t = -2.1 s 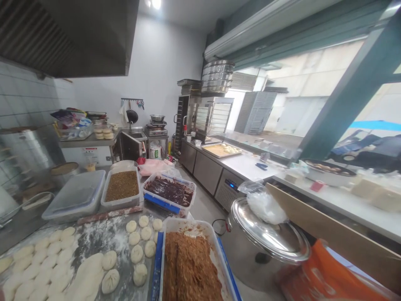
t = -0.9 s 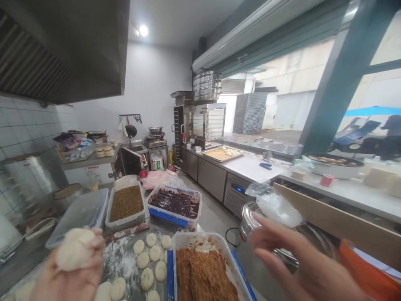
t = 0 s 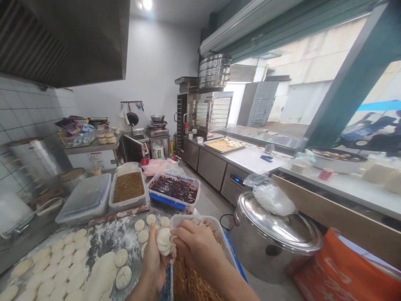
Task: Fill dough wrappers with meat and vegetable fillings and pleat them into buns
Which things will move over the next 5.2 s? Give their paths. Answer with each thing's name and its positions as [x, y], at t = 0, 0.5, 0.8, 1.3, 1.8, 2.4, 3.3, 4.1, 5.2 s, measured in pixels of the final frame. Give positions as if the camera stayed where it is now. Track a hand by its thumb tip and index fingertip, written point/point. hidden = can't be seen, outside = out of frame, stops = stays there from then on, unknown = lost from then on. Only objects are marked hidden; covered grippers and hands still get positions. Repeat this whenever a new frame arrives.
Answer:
pleated white bun: [165, 241] [165, 241] [166, 239] [165, 242] [165, 240] [167, 249] [165, 268] [164, 271] [150, 282]
left hand: [157, 224]/[171, 230] [158, 222]/[175, 233] [158, 222]/[174, 228] [156, 223]/[171, 227] [156, 222]/[170, 224] [158, 229]/[174, 238] [158, 245]/[172, 263] [158, 243]/[174, 263] [145, 254]/[158, 279]
right hand: [177, 237]/[175, 242] [177, 234]/[176, 240] [177, 233]/[176, 239] [175, 236]/[175, 241] [176, 239]/[176, 243] [176, 242]/[175, 245] [173, 256]/[170, 257] [172, 260]/[170, 264] [154, 273]/[157, 282]

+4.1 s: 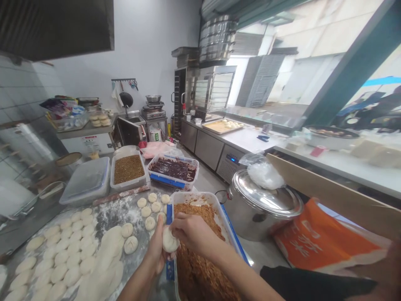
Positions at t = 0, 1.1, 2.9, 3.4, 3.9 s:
pleated white bun: [170, 239] [158, 248] [131, 202] stops
left hand: [164, 217]/[179, 233] [151, 226]/[165, 245] unknown
right hand: [178, 230]/[176, 233] [161, 242]/[164, 248] unknown

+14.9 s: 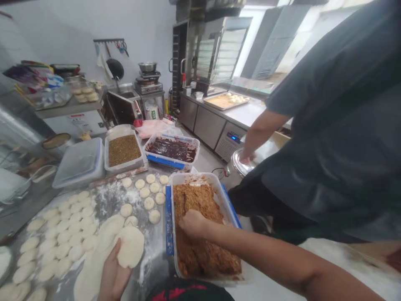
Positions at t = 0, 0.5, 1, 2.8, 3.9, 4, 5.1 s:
round dough wrapper: [130, 247] [139, 248] [155, 244] [178, 232] [181, 234] [181, 235] [173, 224]
metal filling spatula: [185, 207] hidden hidden [220, 219] [219, 229] [219, 236] [216, 207]
left hand: [123, 241]/[128, 230] [134, 241]/[140, 230] [151, 234]/[158, 228] [169, 222]/[177, 219] [173, 223]/[179, 221] [173, 224]/[179, 221] [166, 216]/[172, 213]
right hand: [187, 230]/[187, 232] [201, 268]/[202, 269] [188, 264]/[187, 265] [233, 229]/[224, 224] [228, 238]/[219, 234] [226, 239]/[220, 240] [221, 208]/[222, 213]

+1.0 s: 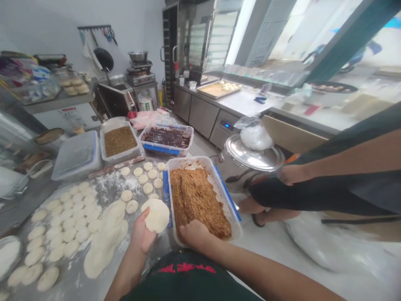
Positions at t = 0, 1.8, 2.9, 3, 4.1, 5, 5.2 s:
round dough wrapper: [156, 216] [176, 206] [179, 207] [179, 207] [171, 199] [175, 202] [175, 204]
metal filling spatula: hidden [214, 192] [213, 201] [213, 207] [210, 182] [202, 180] [204, 176]
left hand: [151, 208]/[158, 203] [168, 198]/[175, 195] [171, 198]/[177, 196] [171, 199]/[177, 196] [164, 193]/[170, 189] [168, 195]/[172, 192] [168, 196]/[172, 193]
right hand: [186, 231]/[185, 232] [225, 199]/[217, 197] [221, 207]/[213, 205] [219, 209]/[214, 210] [214, 182]/[215, 187] [210, 180]/[208, 181] [212, 178]/[209, 179]

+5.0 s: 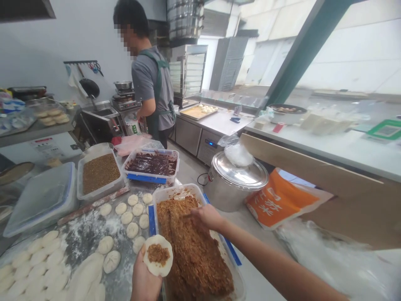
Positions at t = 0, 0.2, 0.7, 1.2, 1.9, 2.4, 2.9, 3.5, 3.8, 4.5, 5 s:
round dough wrapper: [158, 255] [158, 258] [158, 259] [167, 249] [155, 247] [160, 248] [177, 267] [181, 273] [180, 271] [179, 260] [176, 249]
metal filling spatula: [189, 217] [191, 210] [183, 226] [171, 251] [170, 250] [169, 262] [215, 269] hidden hidden [227, 290] [227, 290]
left hand: [149, 245]/[155, 239] [150, 247]/[155, 241] [149, 248]/[155, 243] [158, 237]/[165, 234] [147, 236]/[154, 231] [148, 233]/[158, 230] [171, 250]/[172, 233] [185, 259]/[185, 245] unknown

